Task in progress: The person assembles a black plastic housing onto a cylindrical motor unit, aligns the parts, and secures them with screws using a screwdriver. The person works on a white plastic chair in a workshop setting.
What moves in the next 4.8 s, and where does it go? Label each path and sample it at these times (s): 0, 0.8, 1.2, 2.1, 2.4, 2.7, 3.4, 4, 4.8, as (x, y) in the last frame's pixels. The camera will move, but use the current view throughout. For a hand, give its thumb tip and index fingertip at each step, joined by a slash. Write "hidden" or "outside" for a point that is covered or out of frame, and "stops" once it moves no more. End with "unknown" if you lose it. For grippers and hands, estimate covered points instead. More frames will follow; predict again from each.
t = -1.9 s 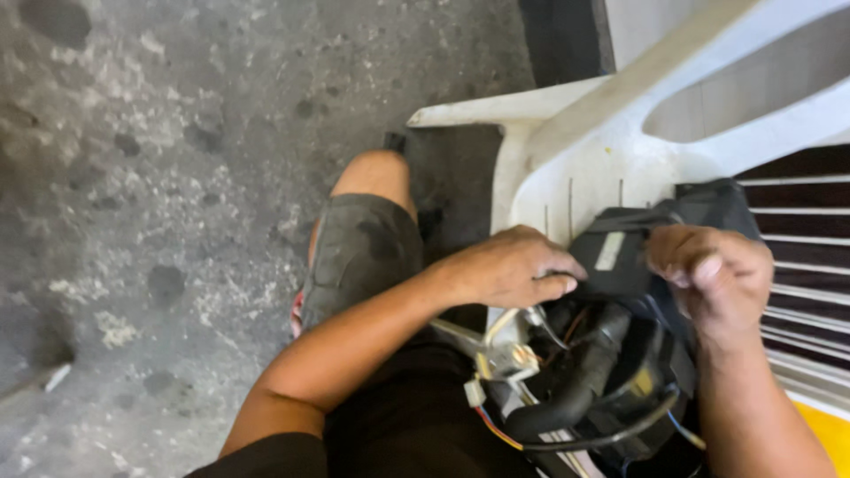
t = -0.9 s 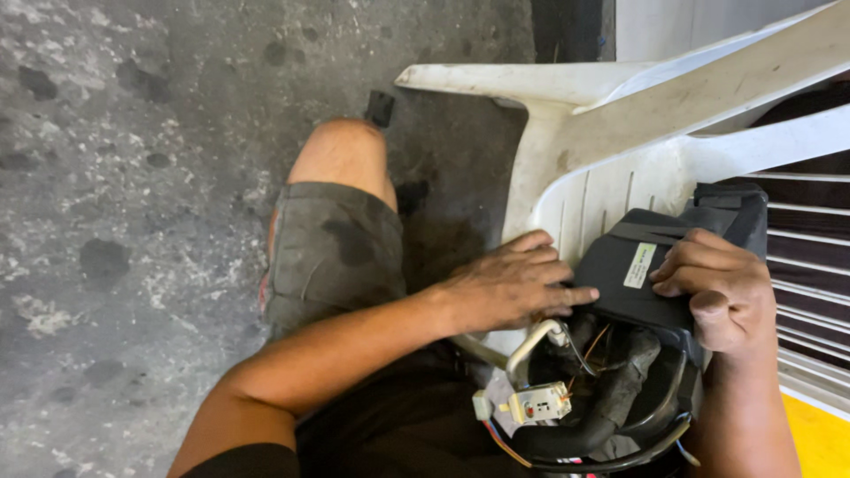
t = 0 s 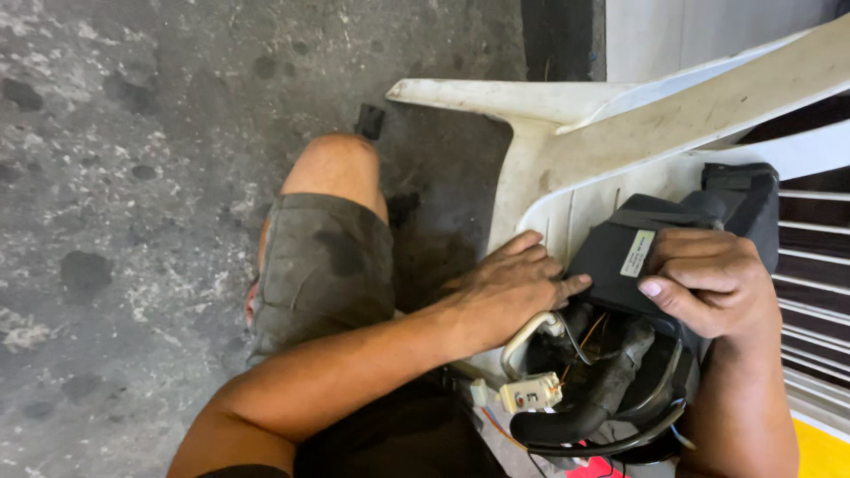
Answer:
black plastic blower housing with motor: (637, 316) (655, 320) (644, 302) (679, 316) (682, 306) (686, 307) (676, 309) (656, 323) (645, 349)
left hand: (548, 301)/(582, 282) (709, 221)/(691, 200) (707, 228)/(677, 224) (645, 301)/(606, 285) (649, 319)/(641, 297) (635, 321)/(614, 290) (616, 263)/(585, 276) (613, 287)/(575, 261) (698, 291)/(633, 206)
right hand: (643, 282)/(675, 297) (656, 300)/(651, 281) (635, 294)/(647, 280) (689, 301)/(695, 304) (683, 308)/(698, 308) (684, 312)/(698, 313) (833, 369)/(797, 367) outside/(798, 345) (682, 426)/(651, 387)

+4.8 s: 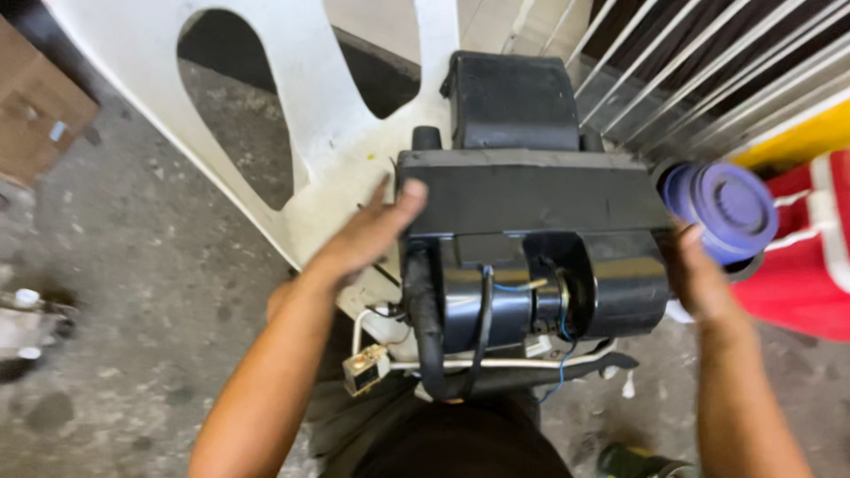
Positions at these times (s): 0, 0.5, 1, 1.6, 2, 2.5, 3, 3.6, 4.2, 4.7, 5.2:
black plastic blower housing with motor: (529, 223) (568, 201) (583, 193) (540, 221) (553, 222) (559, 191) (624, 196) (619, 187) (595, 195) (617, 214) (610, 208)
left hand: (417, 194)/(378, 179) (556, 184)/(537, 128) (565, 176)/(552, 122) (701, 231)/(709, 171) (662, 310)/(671, 272) (692, 276)/(694, 244) (793, 168)/(820, 83) (726, 188)/(718, 135) (645, 270)/(657, 258) (621, 284)/(636, 268) (632, 289)/(650, 278)
right hand: (694, 226)/(653, 216) (721, 212)/(712, 222) (681, 257)/(677, 267) (667, 285)/(606, 288) (596, 301)/(554, 283) (529, 304)/(501, 314) (634, 240)/(583, 210) (629, 231)/(606, 202) (563, 283)/(604, 248) (578, 286)/(621, 259) (560, 286)/(600, 251)

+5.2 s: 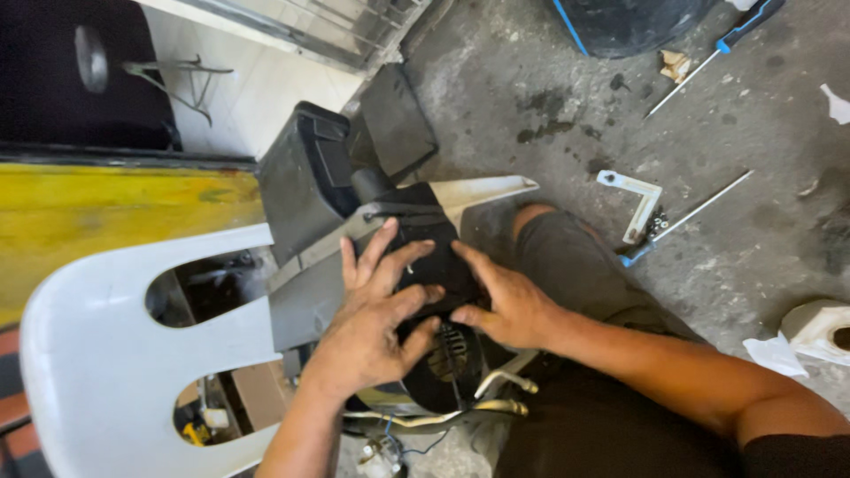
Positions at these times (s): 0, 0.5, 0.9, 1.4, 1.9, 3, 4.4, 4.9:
black plastic blower housing with motor: (375, 272) (363, 282) (351, 283) (339, 279) (358, 286) (336, 262) (330, 215) (332, 290)
blue and black Phillips screwdriver: (721, 46) (721, 46) (721, 46) (721, 46) (721, 46) (721, 46) (696, 178) (675, 279)
left hand: (435, 329)/(440, 301) (437, 293)/(400, 230) (393, 260)/(359, 213) (387, 241)/(342, 196) (414, 205)/(371, 138) (435, 290)/(411, 189) (446, 226)/(411, 171) (452, 255)/(424, 204)
right hand: (457, 317)/(461, 244) (464, 294)/(463, 240) (610, 209)/(560, 273) (487, 209)/(472, 249) (468, 247)/(477, 235) (469, 285)/(466, 238) (801, 88)/(798, 81) (832, 198)/(833, 195)

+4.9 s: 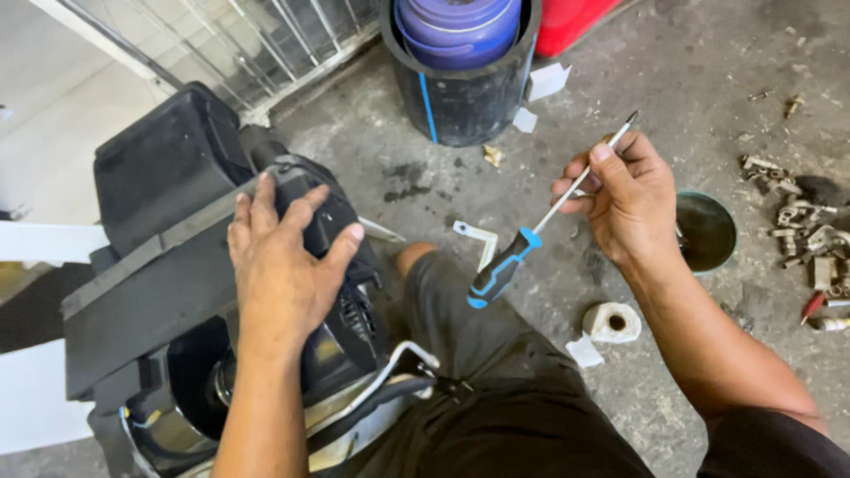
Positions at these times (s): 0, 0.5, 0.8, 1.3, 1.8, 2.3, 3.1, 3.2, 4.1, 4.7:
black plastic blower housing with motor: (219, 292) (213, 295) (218, 285) (249, 236) (274, 204) (277, 203) (267, 207) (263, 207) (260, 209) (255, 216)
blue and black Phillips screwdriver: (531, 236) (498, 262) (563, 262) (529, 266) (540, 230) (553, 235) (541, 233) (544, 229) (546, 243) (534, 230)
left hand: (357, 234)/(323, 188) (344, 235)/(307, 193) (345, 228)/(307, 185) (343, 211)/(308, 169) (341, 205)/(305, 170) (347, 205)/(309, 167) (339, 205)/(302, 168) stops
right hand: (600, 148)/(600, 150) (587, 162)/(594, 167) (552, 226)/(556, 240) (504, 275)/(500, 259) (527, 238)/(523, 227) (519, 247)/(513, 234) (518, 224)/(523, 220) (529, 228)/(528, 226) (507, 242)/(511, 236) (511, 227)/(515, 230)

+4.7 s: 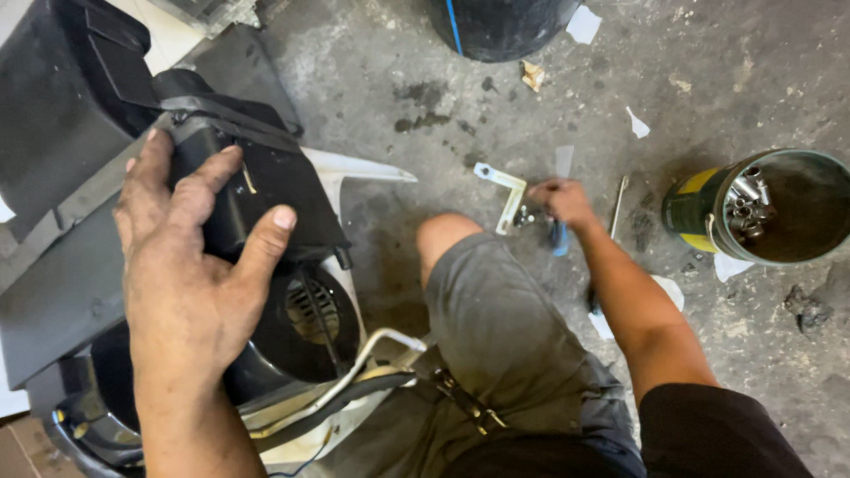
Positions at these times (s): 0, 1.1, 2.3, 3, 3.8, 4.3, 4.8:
blue and black Phillips screwdriver: (560, 216) (583, 230) (578, 226) (559, 216) (547, 218) (570, 231) (571, 237)
bunch of small screws: (526, 216) (531, 219) (538, 215) (545, 219) (524, 215) (526, 218) hidden
right hand: (530, 192)/(533, 195) (535, 221)/(529, 207) (530, 211)/(533, 199) (533, 217)/(542, 206) (517, 215)/(526, 216) (523, 214)/(530, 205) (531, 227)/(528, 221)

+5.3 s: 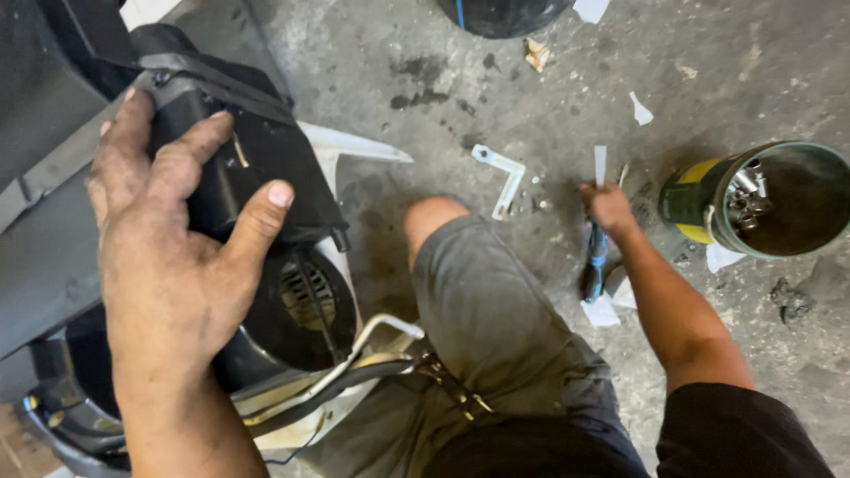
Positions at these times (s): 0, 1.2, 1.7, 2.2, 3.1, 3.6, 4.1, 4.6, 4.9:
black plastic blower housing with motor: (143, 215) (145, 223) (140, 243) (100, 297) stops
blue and black Phillips screwdriver: (599, 228) (581, 238) (645, 242) outside outside outside (333, 409) (346, 408) (485, 339)
left hand: (290, 191)/(219, 128) (283, 198)/(216, 131) (285, 203)/(217, 136) outside/(279, 434) (296, 464)/(307, 446) outside outside outside (205, 453)/(234, 421)
right hand: (578, 183)/(578, 194) (543, 215)/(540, 205) (663, 194)/(652, 201) outside outside outside/(284, 469) (376, 444)/(335, 391) (394, 441)/(346, 391) (550, 380)/(509, 302)

